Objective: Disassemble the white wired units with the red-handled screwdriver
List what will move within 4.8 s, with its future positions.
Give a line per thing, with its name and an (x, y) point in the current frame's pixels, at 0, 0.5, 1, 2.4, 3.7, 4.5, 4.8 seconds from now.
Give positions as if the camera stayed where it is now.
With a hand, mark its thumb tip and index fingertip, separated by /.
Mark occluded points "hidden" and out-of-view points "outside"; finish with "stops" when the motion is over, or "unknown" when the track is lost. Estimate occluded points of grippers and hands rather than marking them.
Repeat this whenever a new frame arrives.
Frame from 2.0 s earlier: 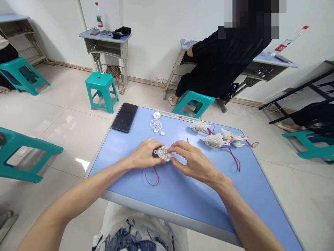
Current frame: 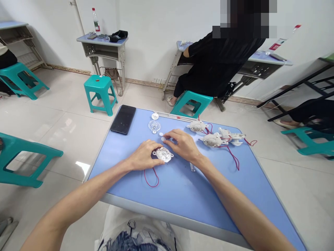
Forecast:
small white plastic gear: hidden hidden hidden (172, 144) (166, 142) stops
right hand: (165, 139)/(162, 138) (174, 141)/(172, 143) (171, 157)/(167, 154) (173, 145)/(173, 145) (167, 143)/(165, 142) stops

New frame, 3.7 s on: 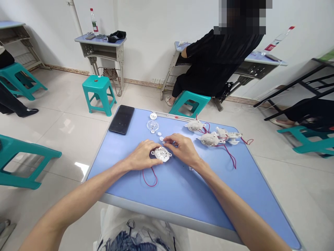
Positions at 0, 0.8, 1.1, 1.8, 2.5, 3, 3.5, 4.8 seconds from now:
left hand: (162, 163)/(164, 150) (162, 163)/(164, 150) (162, 162)/(163, 150) (163, 164)/(164, 151) (164, 167)/(164, 150) (165, 167)/(161, 153) (166, 174)/(165, 146) (163, 164)/(165, 152)
right hand: (165, 143)/(163, 142) (165, 144)/(164, 143) (165, 143)/(164, 142) (171, 157)/(168, 155) (168, 158)/(166, 157) (170, 154)/(167, 147) (167, 154)/(163, 152) (169, 155)/(166, 150)

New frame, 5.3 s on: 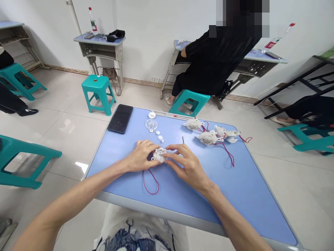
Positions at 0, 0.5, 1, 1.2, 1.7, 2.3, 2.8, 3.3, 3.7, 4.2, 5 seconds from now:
tiny white plastic gear: hidden hidden hidden hidden hidden hidden (169, 149) (167, 144) (165, 144) stops
right hand: (167, 160)/(162, 156) (167, 159)/(161, 157) (167, 159)/(162, 156) (166, 160)/(162, 156) (166, 157)/(162, 157) (165, 157)/(163, 156) (170, 150)/(169, 150) (168, 144)/(166, 144) (167, 144)/(165, 144) stops

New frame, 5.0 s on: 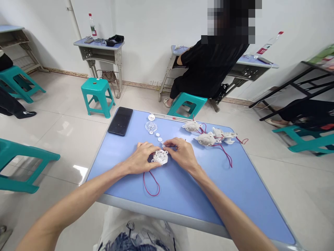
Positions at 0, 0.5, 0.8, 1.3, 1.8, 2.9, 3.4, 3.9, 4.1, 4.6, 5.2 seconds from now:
white round timer unit with red wire loop: (160, 158) (160, 157) (160, 157) (160, 157) (161, 157) (160, 157) (159, 156) (158, 157) (157, 158) (155, 156) (153, 156)
left hand: (160, 165)/(162, 152) (160, 164)/(162, 153) (161, 165)/(162, 153) (161, 164)/(163, 152) (160, 164)/(163, 152) (160, 164)/(161, 153) (160, 164)/(160, 152) (159, 164)/(159, 153) (160, 166)/(158, 154) (154, 168)/(158, 152) (154, 168)/(156, 152)
right hand: (165, 146)/(163, 145) (165, 146)/(162, 145) (165, 146)/(162, 145) (164, 146)/(163, 146) (164, 146)/(163, 146) (165, 146)/(164, 145) (169, 147)/(167, 145) (165, 161)/(158, 150) (163, 161)/(155, 151) (160, 159)/(153, 152) (160, 159)/(155, 150)

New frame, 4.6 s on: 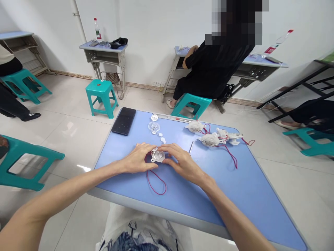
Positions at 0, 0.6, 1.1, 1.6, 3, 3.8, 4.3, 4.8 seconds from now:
small white pinion gear: hidden hidden hidden hidden hidden (154, 142) (148, 135) (146, 136)
right hand: (163, 158)/(156, 151) (162, 158)/(158, 149) (159, 159)/(157, 156) (156, 160)/(154, 157) (157, 158)/(155, 156) (154, 142)/(154, 142) (149, 135)/(148, 136) (147, 135)/(146, 136)

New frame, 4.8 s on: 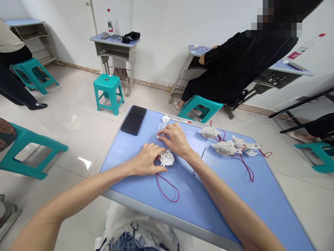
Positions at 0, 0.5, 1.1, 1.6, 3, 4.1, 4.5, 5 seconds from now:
right hand: (158, 135)/(156, 137) (157, 135)/(156, 136) (157, 135)/(156, 136) (157, 135)/(156, 135) (168, 161)/(165, 158) stops

